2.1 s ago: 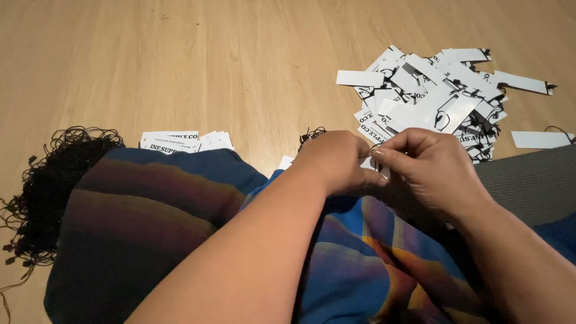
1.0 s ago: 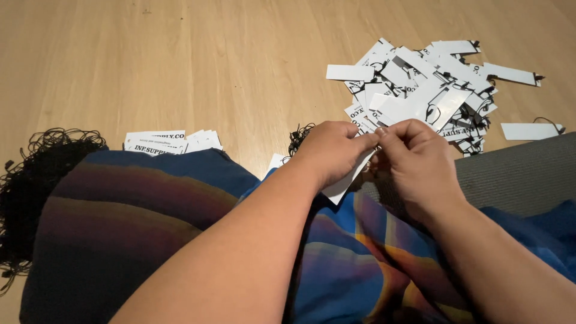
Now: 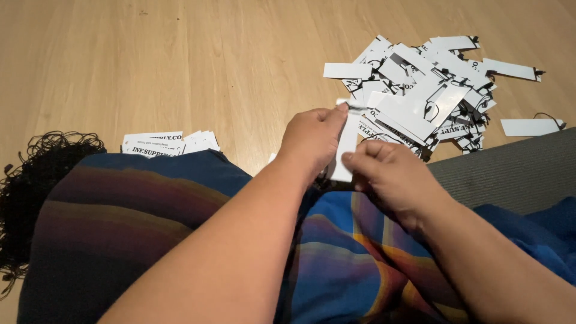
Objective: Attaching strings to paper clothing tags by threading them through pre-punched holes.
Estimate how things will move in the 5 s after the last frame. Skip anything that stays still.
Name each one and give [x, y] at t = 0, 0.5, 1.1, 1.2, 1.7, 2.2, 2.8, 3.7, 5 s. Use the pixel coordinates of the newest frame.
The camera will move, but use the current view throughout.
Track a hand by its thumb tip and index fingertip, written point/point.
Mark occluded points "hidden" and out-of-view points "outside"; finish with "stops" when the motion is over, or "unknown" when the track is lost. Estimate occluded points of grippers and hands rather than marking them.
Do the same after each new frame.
white paper clothing tag: [347, 144] [436, 118] stops
small pile of printed tags: [168, 144] [168, 144] [168, 144] [168, 144] [168, 144] [168, 144] [168, 144] [162, 154] [227, 159]
small tangle of black strings: [296, 136] [296, 136] [331, 166] [334, 165] [333, 163] [335, 150] stops
black tag string: hidden hidden hidden hidden [381, 126] [349, 136] [343, 142] [333, 149] [333, 156]
left hand: [345, 108]/[346, 125] [303, 163]/[303, 166] [320, 138]/[321, 134] [321, 148]/[325, 120] [307, 132]/[315, 136] [328, 118]/[331, 130] [333, 136]/[340, 133] [238, 180]/[187, 128] [226, 117]/[170, 121]
right hand: [343, 160]/[348, 175] [361, 166]/[366, 144] [346, 168]/[352, 154] [349, 167]/[351, 165] [399, 125]/[393, 127] [360, 149]/[361, 153] [371, 149]/[373, 120] [329, 154]/[329, 158] [332, 157]/[331, 160]

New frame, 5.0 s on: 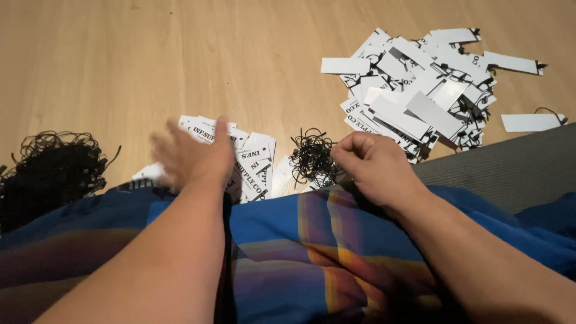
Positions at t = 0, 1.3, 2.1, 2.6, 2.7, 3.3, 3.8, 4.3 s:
white paper clothing tag: hidden hidden hidden hidden hidden [305, 153] [267, 136] [299, 138]
small pile of printed tags: [225, 157] [266, 140] [270, 142] [277, 144] [275, 145] [275, 135] stops
black tag string: [332, 155] [335, 154] hidden hidden hidden hidden [318, 140] [333, 125]
left hand: [223, 116]/[166, 119] [255, 123]/[217, 141] [302, 184]/[243, 143] [307, 182]/[279, 169] [300, 185]/[287, 177] [282, 171]/[285, 170] [268, 155]/[260, 136] [286, 154]/[292, 141]
right hand: [331, 156]/[330, 158] [339, 155]/[335, 156] [331, 170]/[332, 170] [335, 171]/[337, 173] [331, 172]/[336, 174] [327, 168]/[332, 171] [323, 143]/[319, 148] [339, 127]/[334, 128]

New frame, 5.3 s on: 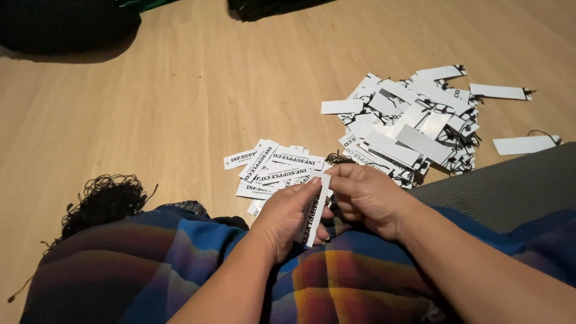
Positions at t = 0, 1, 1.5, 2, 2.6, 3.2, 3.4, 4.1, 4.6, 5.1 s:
white paper clothing tag: [316, 207] [317, 211] [289, 207] [307, 198] [305, 200] [309, 203] [310, 206] [301, 203] [309, 206] [305, 200]
black tag string: [324, 171] [316, 187] [303, 180] [311, 181] [311, 182] [308, 181] [312, 180] [304, 182] stops
left hand: [322, 178]/[326, 194] [318, 194]/[321, 194] [283, 191]/[290, 188] [312, 190]/[314, 180] [306, 179]/[314, 182] [310, 171]/[320, 183] [315, 178]/[325, 185] [294, 177]/[305, 182] [310, 181]/[313, 183] [302, 180]/[313, 188]
right hand: [322, 180]/[319, 183] [308, 196]/[311, 194] [339, 149]/[340, 157] [314, 187]/[314, 185] [313, 193]/[315, 196] [305, 186]/[303, 189] [307, 192]/[302, 194] [311, 189]/[312, 192] [298, 191]/[296, 190] [311, 192]/[310, 192]

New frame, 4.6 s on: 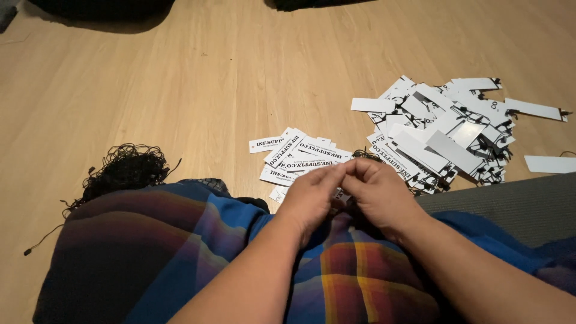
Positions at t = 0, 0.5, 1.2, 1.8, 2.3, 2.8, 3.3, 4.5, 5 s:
white paper clothing tag: [338, 194] [332, 189] [323, 198] [341, 197] [340, 197] [336, 184] [339, 194] [330, 169] [338, 187]
black tag string: [334, 172] [334, 173] [332, 175] hidden hidden [336, 176] [329, 177] [335, 152] [336, 155]
left hand: [344, 169]/[343, 173] [333, 168]/[340, 178] [331, 158]/[335, 180] [347, 167]/[329, 166] [347, 164]/[339, 169] [356, 177]/[334, 173] [351, 171]/[335, 167] [319, 145]/[330, 145] [343, 143]/[352, 153]
right hand: [331, 177]/[328, 176] [341, 181]/[339, 181] [328, 182]/[324, 180] [327, 180]/[326, 185] [331, 185]/[330, 183] [332, 186]/[330, 186] [332, 185]/[330, 185] [336, 162]/[335, 163] [330, 150]/[331, 161]

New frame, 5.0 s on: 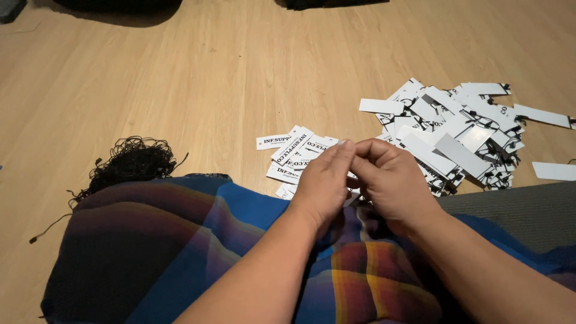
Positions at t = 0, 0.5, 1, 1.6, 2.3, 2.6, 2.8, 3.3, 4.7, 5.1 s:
white paper clothing tag: [350, 184] [345, 181] [343, 186] [340, 190] [324, 159] [398, 138] [448, 122] [442, 130] stops
small tangle of black strings: [376, 156] [376, 156] [376, 156] [376, 156] [376, 156] [376, 156] [376, 156] [380, 162] [389, 162] [389, 162]
black tag string: [348, 153] [349, 156] [344, 160] [338, 165] [305, 129] [398, 112] [462, 95] hidden hidden hidden
left hand: [355, 141]/[362, 152] [344, 150]/[350, 155] [340, 167]/[350, 164] [337, 166]/[344, 175] [297, 138]/[308, 150] [366, 212]/[357, 219] [360, 218]/[350, 230] [347, 201]/[344, 203] [328, 181]/[328, 180] [332, 171]/[337, 169]
right hand: [342, 148]/[342, 159] [356, 155]/[356, 156] [344, 158]/[346, 166] [341, 168]/[340, 162] [347, 178]/[345, 182] [407, 151]/[404, 155] [446, 142]/[456, 142] [351, 196]/[348, 189] [362, 154]/[354, 157] [336, 174]/[329, 154]

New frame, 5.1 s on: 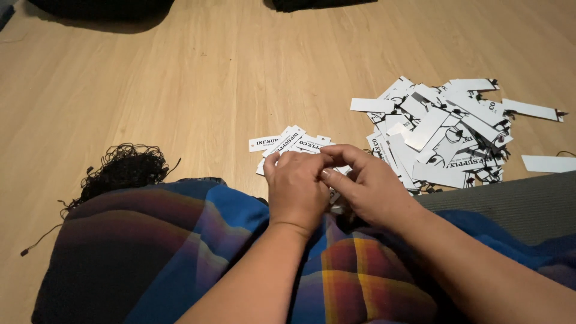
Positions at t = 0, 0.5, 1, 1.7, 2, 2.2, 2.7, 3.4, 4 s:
white paper clothing tag: hidden hidden hidden hidden hidden [325, 176] [333, 171] [353, 149] [354, 152]
black tag string: [324, 171] [342, 177] [339, 182] [339, 186] [340, 186] [341, 191] [343, 193] [372, 133] [379, 131]
left hand: [323, 172]/[328, 169] [329, 195]/[307, 168] [298, 190]/[301, 187] [299, 193]/[300, 189] [320, 187]/[296, 182] [315, 190]/[291, 172] [309, 191]/[298, 179] [340, 175]/[339, 174] [327, 169]/[331, 163]
right hand: [326, 175]/[319, 155] [350, 173]/[347, 177] [346, 187]/[350, 190] [348, 189]/[349, 192] [346, 191]/[349, 193] [347, 191]/[351, 193] [349, 192]/[350, 193] [380, 135]/[375, 138] [385, 136]/[381, 138]

